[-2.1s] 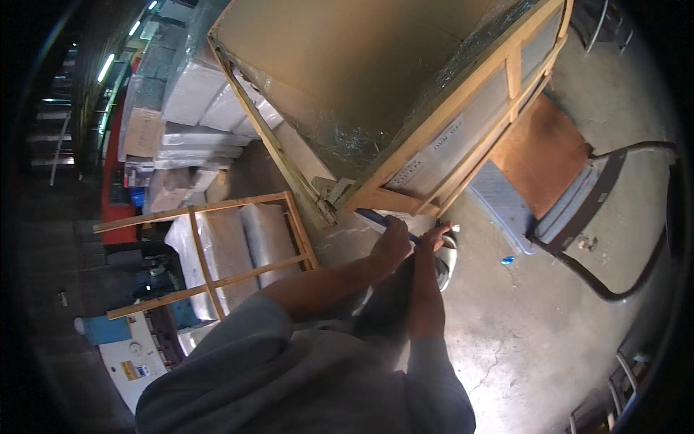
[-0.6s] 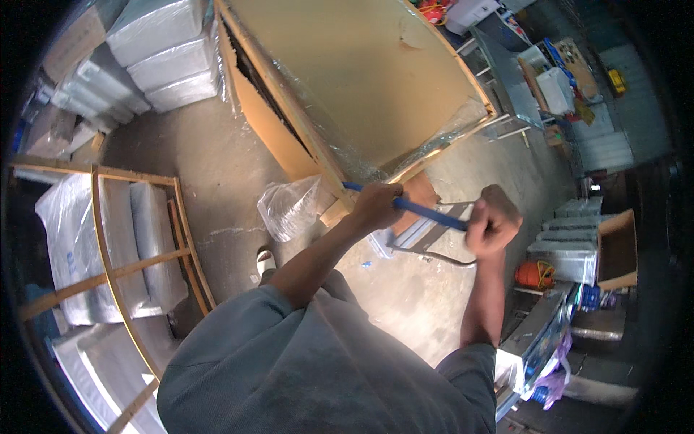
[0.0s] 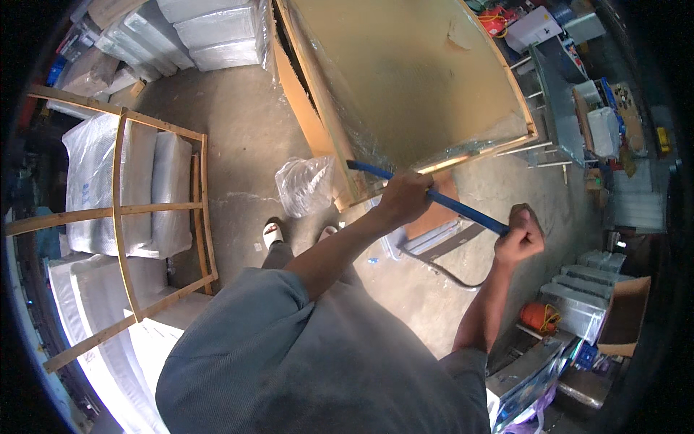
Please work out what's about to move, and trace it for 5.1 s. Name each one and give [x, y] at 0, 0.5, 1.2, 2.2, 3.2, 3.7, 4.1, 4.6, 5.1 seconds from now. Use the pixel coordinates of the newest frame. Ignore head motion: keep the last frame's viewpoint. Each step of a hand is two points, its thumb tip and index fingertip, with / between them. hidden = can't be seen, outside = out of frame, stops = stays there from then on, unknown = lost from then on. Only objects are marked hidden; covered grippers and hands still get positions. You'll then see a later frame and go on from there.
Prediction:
blue crowbar: [434, 195] [372, 224] [343, 223] [412, 216] [277, 259] [303, 295] [383, 307] [509, 263] [477, 208]
wooden crate frame around a cardboard box: [401, 81] [378, 76] [354, 80] [398, 93] [392, 74] [392, 74] [392, 74] [392, 74] [432, 110]
left hand: [432, 190]/[426, 191] [395, 196]/[384, 204] [389, 203]/[374, 211] [408, 218]/[402, 219] [280, 267]/[277, 260] [297, 299]/[295, 292] [374, 305]/[372, 299] [498, 246]/[493, 246] [470, 189]/[462, 198]
right hand: [526, 211]/[516, 223] [395, 269]/[417, 298] [309, 281]/[343, 309] [496, 190]/[490, 204] [328, 268]/[330, 269] [386, 307]/[379, 301] [463, 321]/[443, 300] [580, 285]/[587, 249] [559, 227]/[565, 177]

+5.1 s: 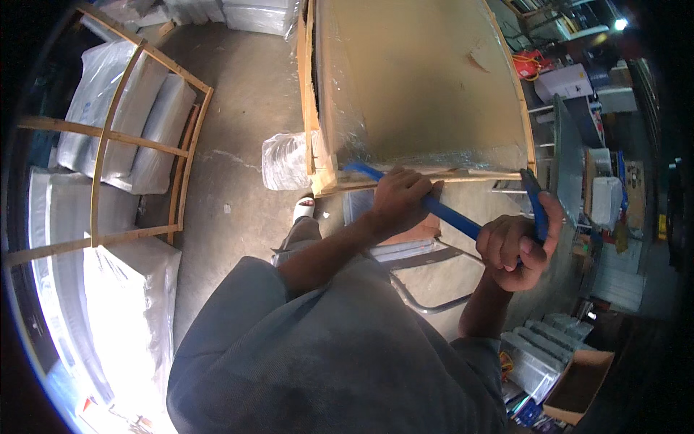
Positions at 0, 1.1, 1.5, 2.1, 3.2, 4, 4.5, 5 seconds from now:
blue crowbar: [436, 206] [410, 191] [408, 119] [415, 155] [479, 290] [421, 325] [472, 367] [531, 312]
wooden crate frame around a cardboard box: [418, 98] [414, 83] [405, 85] [417, 88] [415, 95] stops
left hand: [439, 192]/[427, 198] [421, 168]/[411, 178] [415, 126]/[406, 127] [425, 161]/[413, 156] [468, 272]/[465, 273] [416, 332]/[417, 326] [476, 365]/[474, 362] [528, 306]/[527, 306]
right hand: [530, 249]/[549, 187] [537, 182]/[520, 128] outside [499, 43]/[474, 29] [559, 345]/[577, 307] [462, 377]/[451, 363] [490, 394]/[484, 381] [550, 333]/[546, 318]

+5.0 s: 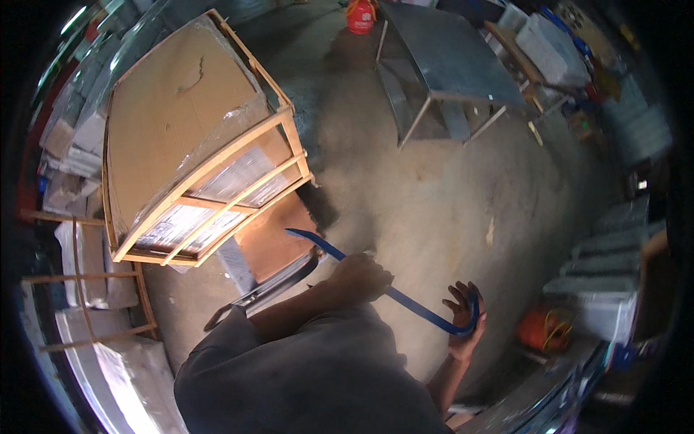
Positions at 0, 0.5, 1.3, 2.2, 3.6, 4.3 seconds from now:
blue crowbar: [393, 293] [417, 118] [303, 38] [283, 42] [287, 39] [288, 35]
wooden crate frame around a cardboard box: [201, 136] [201, 136] [201, 136] [213, 87] [217, 77] [214, 75]
left hand: [383, 285]/[378, 285] [409, 129]/[405, 128] [312, 42]/[311, 44] [288, 41]/[290, 49] [294, 48]/[288, 51] [287, 42]/[290, 49]
right hand: [490, 313]/[470, 283] [497, 86]/[489, 101] outside outside outside outside

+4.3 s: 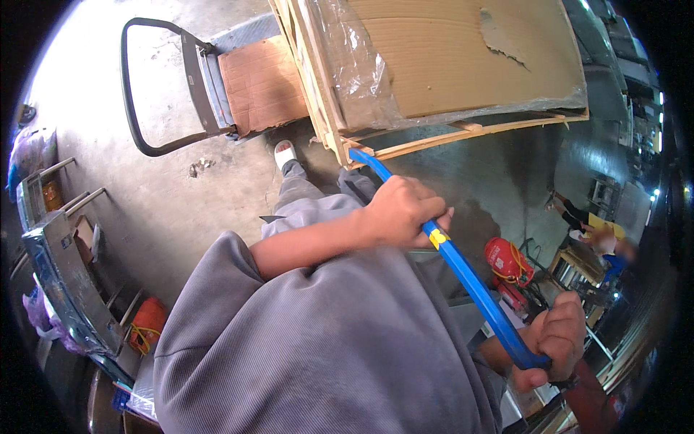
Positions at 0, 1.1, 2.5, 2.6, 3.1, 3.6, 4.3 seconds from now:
blue crowbar: [442, 242] [405, 251] [415, 245] [421, 250] [418, 239] [446, 243] [449, 220]
wooden crate frame around a cardboard box: [434, 60] [380, 67] [394, 73] [396, 70] [395, 62] [411, 43] [398, 42]
left hand: [447, 221]/[429, 220] [422, 235]/[409, 230] [420, 231]/[415, 226] [428, 233]/[423, 228] [424, 227]/[420, 222] [437, 249]/[439, 233] [441, 233]/[439, 215]
right hand: [534, 385]/[541, 345] outside/[488, 395] [480, 392]/[506, 383] [496, 380]/[511, 379] [495, 426]/[522, 374] [534, 388]/[557, 348] [575, 337]/[586, 306]

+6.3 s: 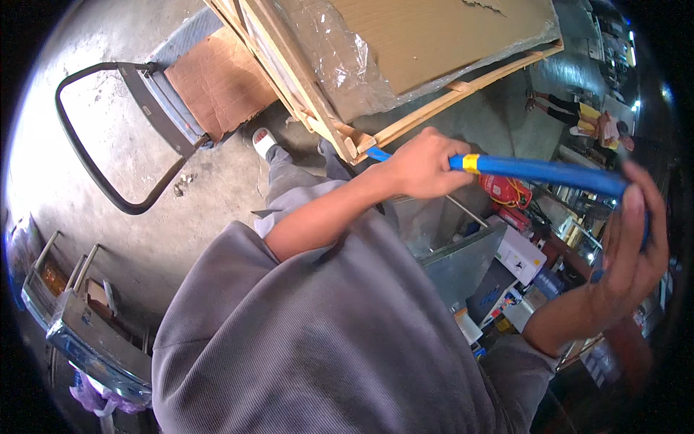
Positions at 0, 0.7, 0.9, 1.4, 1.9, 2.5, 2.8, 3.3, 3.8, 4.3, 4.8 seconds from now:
blue crowbar: [476, 164] [462, 209] [451, 222] [475, 165] [471, 165] [465, 221] [463, 143] [362, 38] [481, 175] [443, 240] [436, 95]
wooden crate frame around a cardboard box: [390, 49] [429, 41] [458, 55] [492, 95] [448, 27] [471, 43] [466, 22] [408, 11] [469, 54] [480, 69] [460, 44]
left hand: [464, 185]/[455, 174] [447, 206]/[442, 192] [435, 215]/[433, 202] [443, 146]/[423, 152] [443, 164]/[427, 160] [427, 211]/[428, 200] [428, 147]/[414, 148] [382, 66]/[368, 80] [444, 167]/[433, 161] [413, 220]/[415, 211] [417, 110]/[398, 111]
right hand: [636, 222]/[632, 190] [526, 259]/[522, 245] [509, 279]/[506, 260] [641, 218]/[624, 190] [622, 207]/[608, 174] [541, 300]/[536, 277] [647, 158]/[611, 129] unknown

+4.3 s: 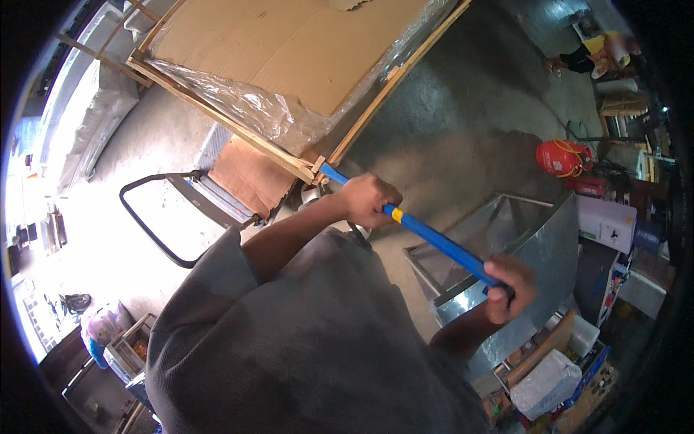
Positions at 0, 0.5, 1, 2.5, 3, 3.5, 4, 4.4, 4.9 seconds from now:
blue crowbar: [401, 217] [261, 104] [256, 91] [267, 85] [392, 135] [375, 160] [255, 96] [376, 132] [416, 209]
wooden crate frame around a cardboard box: [298, 60] [249, 68] [278, 63] [286, 59] [303, 63] [289, 68] [274, 66] [287, 67] [311, 67]
left hand: [390, 217]/[387, 206] [310, 119]/[301, 128] [288, 97]/[281, 110] [293, 93]/[285, 106] [387, 152]/[378, 152] [378, 173]/[373, 168] [285, 90]/[285, 108] [385, 141]/[376, 142] [403, 208]/[398, 199]
right hand: [496, 291]/[492, 260] [171, 29]/[182, 28] [189, 22]/[194, 28] [205, 11]/[205, 10] [505, 95]/[492, 79] [481, 147]/[471, 123] [176, 35]/[186, 29] [494, 72]/[483, 53] [503, 258]/[499, 242]

